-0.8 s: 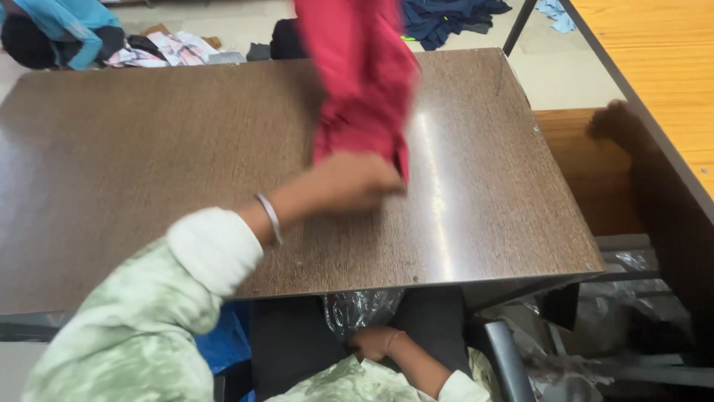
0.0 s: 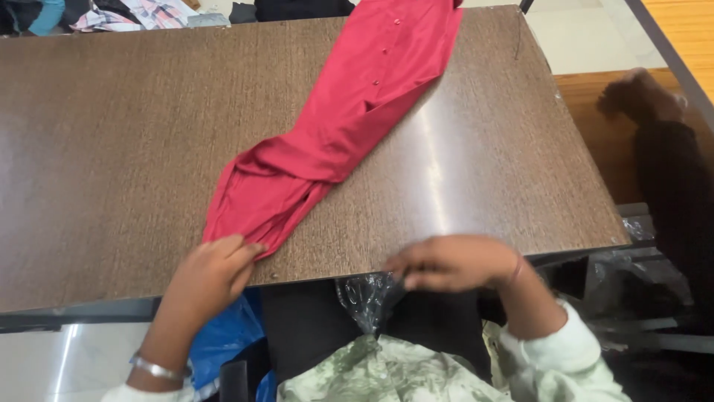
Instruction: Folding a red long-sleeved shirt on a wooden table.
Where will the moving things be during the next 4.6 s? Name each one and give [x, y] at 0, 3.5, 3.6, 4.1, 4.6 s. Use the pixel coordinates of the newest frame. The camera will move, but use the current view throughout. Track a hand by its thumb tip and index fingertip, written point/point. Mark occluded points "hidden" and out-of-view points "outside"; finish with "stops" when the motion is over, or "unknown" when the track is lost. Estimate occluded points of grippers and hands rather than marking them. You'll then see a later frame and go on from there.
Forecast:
red long-sleeved shirt: [344, 121] [250, 234] [226, 217] [249, 216] [263, 218]
left hand: [253, 264]/[258, 251] [70, 273]/[76, 281] [71, 282]/[76, 292] [166, 228]/[158, 219] [264, 161]/[250, 128]
right hand: [409, 288]/[384, 270] [282, 192]/[228, 164] [311, 251]/[260, 229] [370, 268]/[340, 265] [383, 274]/[373, 270]

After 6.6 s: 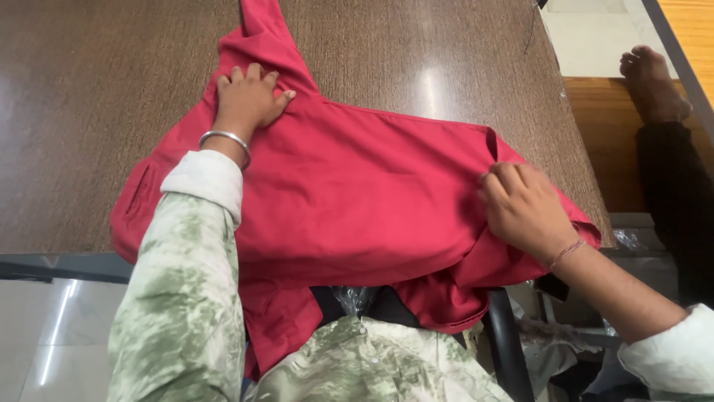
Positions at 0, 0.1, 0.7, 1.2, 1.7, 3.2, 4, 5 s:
red long-sleeved shirt: [351, 201] [352, 200] [324, 195] [320, 206] [322, 202] [330, 152] [324, 155] [320, 156]
left hand: [293, 93]/[273, 74] [290, 92]/[271, 69] [252, 86]/[226, 55] [242, 109]/[217, 77] [269, 113]/[243, 77] [272, 24]/outside [301, 60]/[277, 31] [304, 61]/[282, 29]
right hand: [484, 198]/[487, 183] [498, 195]/[500, 181] [492, 197]/[490, 184] [546, 115]/[548, 99] [473, 156]/[484, 121] [457, 29]/[460, 3] [407, 51]/[418, 22] [419, 64]/[427, 29]

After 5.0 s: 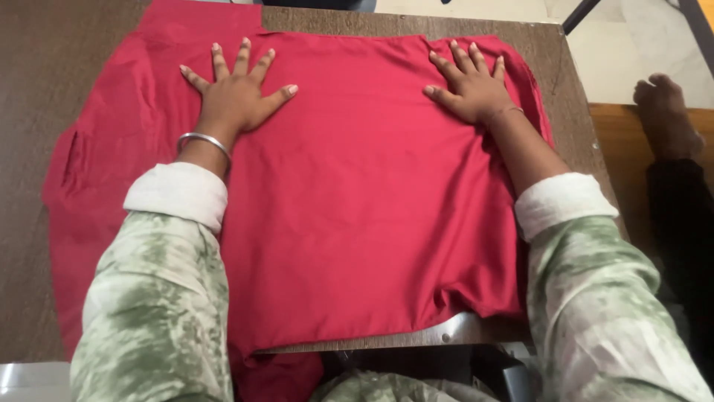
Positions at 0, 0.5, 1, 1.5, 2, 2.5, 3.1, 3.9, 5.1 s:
red long-sleeved shirt: [312, 184] [311, 173] [309, 173] [322, 149] [324, 140] [328, 150] [328, 150] [332, 146] [358, 151]
left hand: [296, 89]/[270, 50] [284, 78]/[260, 41] [282, 116]/[282, 93] [208, 276]/[186, 222] [169, 282]/[140, 236] [111, 288]/[88, 239] [103, 282]/[93, 248] [168, 325]/[153, 307] [132, 338]/[118, 325]
right hand: [427, 93]/[434, 52] [436, 66]/[444, 32] [435, 83]/[445, 46] [475, 231]/[494, 174] [529, 249]/[551, 199] [540, 248]/[560, 212] [547, 238]/[564, 208] [564, 239]/[568, 238] [559, 291]/[593, 250]

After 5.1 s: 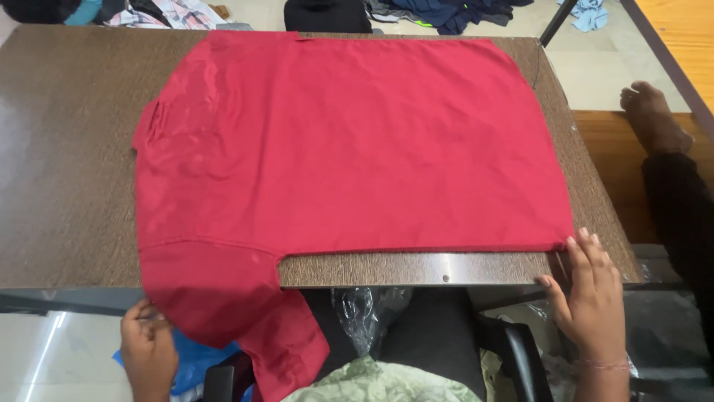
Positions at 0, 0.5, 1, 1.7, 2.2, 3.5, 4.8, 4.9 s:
red long-sleeved shirt: [340, 145] [340, 145] [340, 145] [340, 145] [340, 145] [340, 145] [356, 143] [355, 144]
left hand: [159, 318]/[147, 306] [197, 304]/[153, 293] [190, 301]/[169, 281] [179, 289]/[170, 282] [183, 295]/[170, 276] [175, 308]/[168, 298] [178, 308]/[185, 297] [177, 308]/[185, 298]
right hand: [541, 277]/[571, 239] [553, 282]/[561, 245] [551, 283]/[564, 247] [552, 279]/[562, 246] [552, 281]/[563, 248] [551, 277]/[567, 247] [549, 281]/[562, 250] [550, 279]/[562, 252]

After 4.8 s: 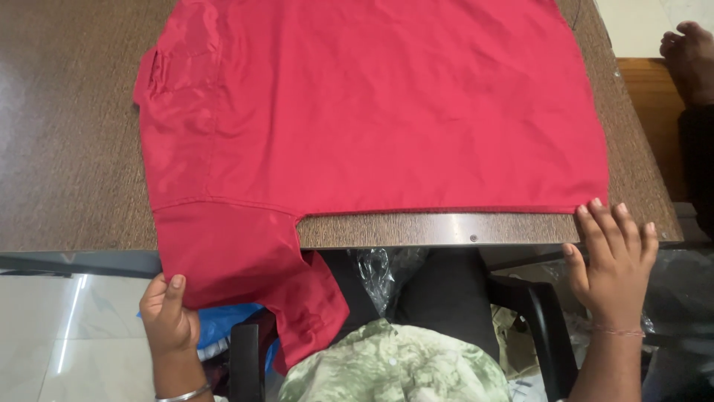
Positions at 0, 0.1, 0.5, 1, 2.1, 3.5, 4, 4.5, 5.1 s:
red long-sleeved shirt: [357, 95] [356, 95] [356, 94] [352, 103] [341, 117] [345, 142] [346, 130] [344, 92] [349, 91]
left hand: [178, 277]/[185, 265] [176, 277]/[184, 266] [171, 278]/[180, 267] [148, 295]/[161, 292] [118, 319]/[130, 318] [122, 389]/[135, 382] unknown
right hand: [567, 242]/[584, 210] [568, 240]/[584, 212] [567, 241]/[590, 210] [568, 253]/[587, 227] [595, 253]/[594, 254] [645, 285]/[639, 280] [670, 200]/[661, 197] [615, 74]/[609, 70] [569, 81]/[566, 80]

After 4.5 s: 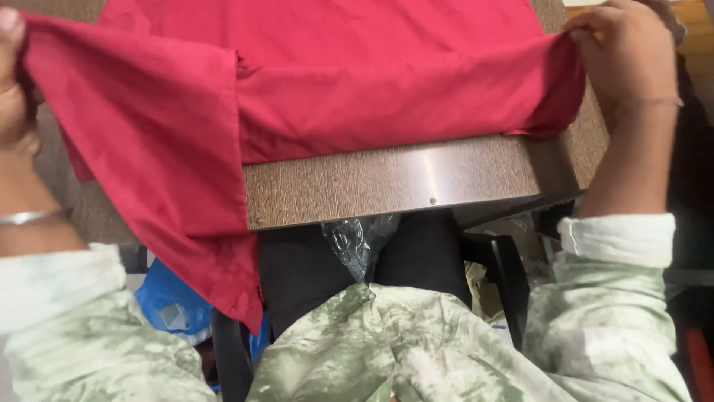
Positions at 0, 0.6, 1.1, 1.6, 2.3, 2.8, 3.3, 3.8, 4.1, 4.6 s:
red long-sleeved shirt: [318, 73] [324, 66] [320, 67] [310, 60] [330, 61] stops
right hand: [583, 35]/[577, 32] [539, 47]/[536, 47] [589, 49]/[597, 50] [540, 128]/[567, 107] [564, 129]/[590, 100] [632, 88]/[643, 73] [625, 123]/[618, 122] [582, 123]/[587, 95] [603, 113]/[606, 106] [515, 85]/[521, 64]

